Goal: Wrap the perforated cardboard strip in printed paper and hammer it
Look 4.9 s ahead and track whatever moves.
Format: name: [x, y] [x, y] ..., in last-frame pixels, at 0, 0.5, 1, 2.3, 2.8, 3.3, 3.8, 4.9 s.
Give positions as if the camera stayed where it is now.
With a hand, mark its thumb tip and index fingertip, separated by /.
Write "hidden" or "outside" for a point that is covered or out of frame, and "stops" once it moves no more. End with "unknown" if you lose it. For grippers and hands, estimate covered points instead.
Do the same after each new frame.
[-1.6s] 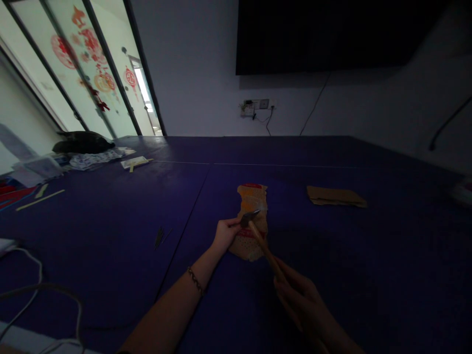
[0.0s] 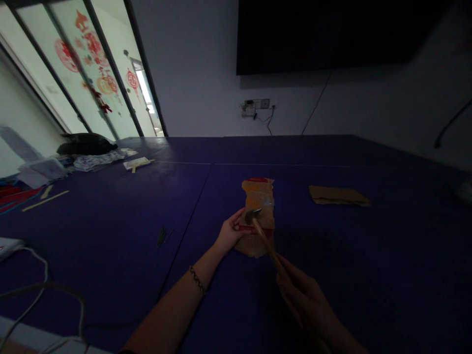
wooden-handled hammer: [267, 242] [266, 242] [299, 232] [295, 240] [295, 239] [295, 238] stops
cardboard strip with red printed tape: [257, 216] [255, 215] [253, 214] [252, 211] [251, 210] [252, 209] [265, 220] [267, 237]
left hand: [252, 234]/[244, 209] [251, 233]/[244, 209] [248, 229]/[240, 208] [245, 227]/[240, 209] [245, 227]/[239, 208] [244, 228]/[240, 208] [250, 236]/[251, 215] [170, 236]/[168, 238]
right hand: [280, 276]/[273, 255] [281, 276]/[274, 254] [299, 259]/[303, 239] [299, 262]/[303, 251] [304, 264]/[304, 258] [302, 264]/[304, 260] [290, 261]/[279, 245] [297, 253]/[284, 243]

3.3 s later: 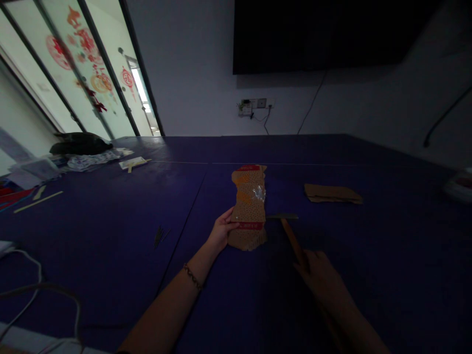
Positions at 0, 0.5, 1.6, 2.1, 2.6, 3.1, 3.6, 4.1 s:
cardboard strip with red printed tape: [249, 207] [261, 218] [263, 235] [262, 235] [262, 234] [263, 236] [266, 233] [266, 233]
small thin nail: hidden hidden hidden hidden [226, 215] [229, 219] [247, 231] [245, 229]
left hand: [241, 226]/[237, 206] [247, 234]/[247, 213] [168, 236]/[165, 237] [170, 239]/[170, 241] [229, 225]/[227, 222] [234, 223]/[235, 222] [252, 236]/[255, 239] [254, 238]/[258, 240]
right hand: [297, 261]/[300, 257] [285, 258]/[275, 243] [292, 250]/[280, 241] stops

